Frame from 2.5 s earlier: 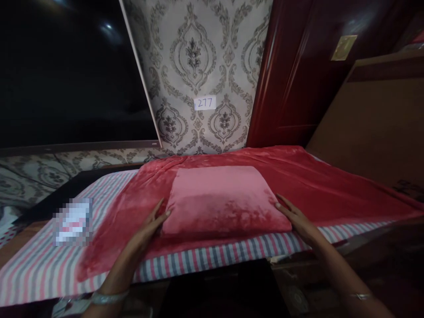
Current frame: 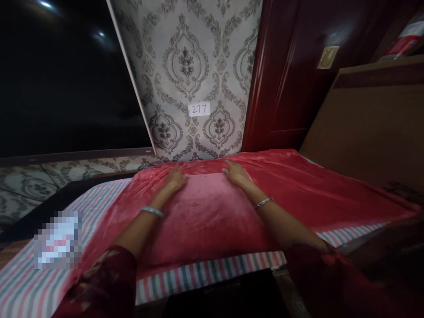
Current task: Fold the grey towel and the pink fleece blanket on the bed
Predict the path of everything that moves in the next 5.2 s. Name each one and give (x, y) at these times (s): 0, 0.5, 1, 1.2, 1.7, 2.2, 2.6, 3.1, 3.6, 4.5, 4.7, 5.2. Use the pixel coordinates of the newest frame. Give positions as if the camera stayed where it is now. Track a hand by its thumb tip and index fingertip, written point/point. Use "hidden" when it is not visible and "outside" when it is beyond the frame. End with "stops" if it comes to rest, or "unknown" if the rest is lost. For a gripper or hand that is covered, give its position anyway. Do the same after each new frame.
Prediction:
left hand: (186, 175)/(183, 169) (197, 184)/(192, 180) (189, 182)/(182, 179) (189, 179)/(187, 172) (197, 188)/(200, 182) (232, 180)/(236, 176) (233, 185)/(237, 179) (205, 183)/(205, 175) (179, 183)/(173, 179) (214, 256)/(220, 237) (221, 248)/(223, 223) (207, 229)/(211, 209)
right hand: (225, 171)/(228, 163) (219, 180)/(221, 176) (232, 179)/(236, 174) (220, 182)/(221, 172) (210, 270)/(192, 245) (231, 205)/(224, 190) (257, 255)/(239, 231) (225, 185)/(224, 177) (237, 182)/(238, 176) (228, 187)/(226, 176) (231, 222)/(221, 205) (214, 211)/(205, 200)

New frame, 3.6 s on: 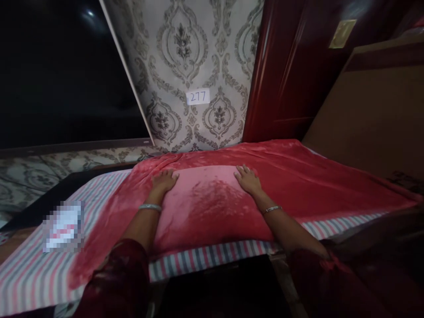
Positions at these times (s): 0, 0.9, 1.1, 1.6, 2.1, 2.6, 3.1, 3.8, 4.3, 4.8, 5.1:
folded pink fleece blanket: (209, 205) (209, 205) (209, 205) (209, 205) (209, 205) (209, 205) (209, 205) (210, 205) (209, 203) (210, 156) (211, 202)
left hand: (177, 174)/(172, 170) (211, 244)/(217, 226) (218, 236)/(220, 212) (204, 218)/(208, 199) (198, 195)/(206, 187) (186, 174)/(186, 168) (189, 175)/(185, 171) (166, 173)/(166, 174) unknown
right hand: (236, 173)/(237, 167) (227, 178)/(224, 167) (228, 211)/(219, 196) (212, 201)/(203, 191) (193, 231)/(180, 219) (193, 212)/(184, 200) (225, 171)/(225, 167) (248, 171)/(250, 165) (241, 169)/(240, 170) (269, 164)/(272, 157) (273, 222)/(266, 217)

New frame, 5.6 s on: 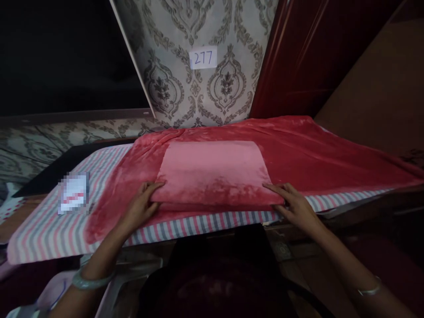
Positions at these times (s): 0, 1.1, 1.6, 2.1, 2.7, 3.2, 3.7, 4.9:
left hand: (158, 200)/(164, 186) (210, 177)/(207, 162) (232, 212)/(239, 187) (230, 211)/(239, 186) (212, 217)/(220, 197) (190, 210)/(189, 189) (188, 211)/(187, 192) (236, 211)/(244, 188)
right hand: (272, 202)/(262, 185) (218, 164)/(214, 155) (225, 157)/(221, 148) (232, 144)/(230, 138) (209, 148)/(205, 144) (179, 181)/(166, 174) (186, 147)/(185, 143) (242, 176)/(239, 160)

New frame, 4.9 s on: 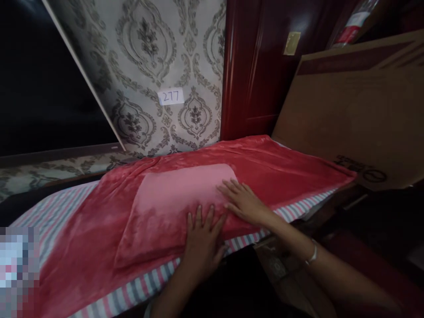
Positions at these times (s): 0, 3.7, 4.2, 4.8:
folded pink fleece blanket: (182, 210) (230, 174) hidden hidden
right hand: (222, 201)/(216, 185) (259, 192)/(267, 176) unknown

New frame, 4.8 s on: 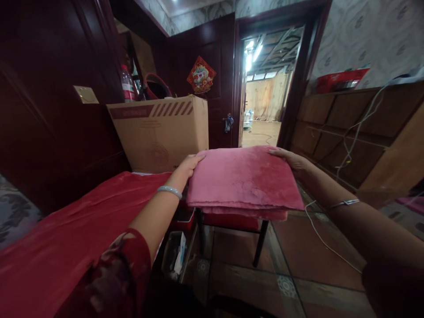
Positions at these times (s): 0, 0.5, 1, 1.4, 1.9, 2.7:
left hand: (210, 156)/(207, 158) (209, 155)/(205, 154) (210, 158)/(201, 150) (249, 171)/(241, 150) (249, 180)/(241, 157) outside/(35, 311)
right hand: (267, 156)/(264, 153) (270, 155)/(271, 148) (271, 165)/(273, 151) (246, 149)/(241, 145) (245, 160)/(241, 152) (215, 206)/(206, 186)

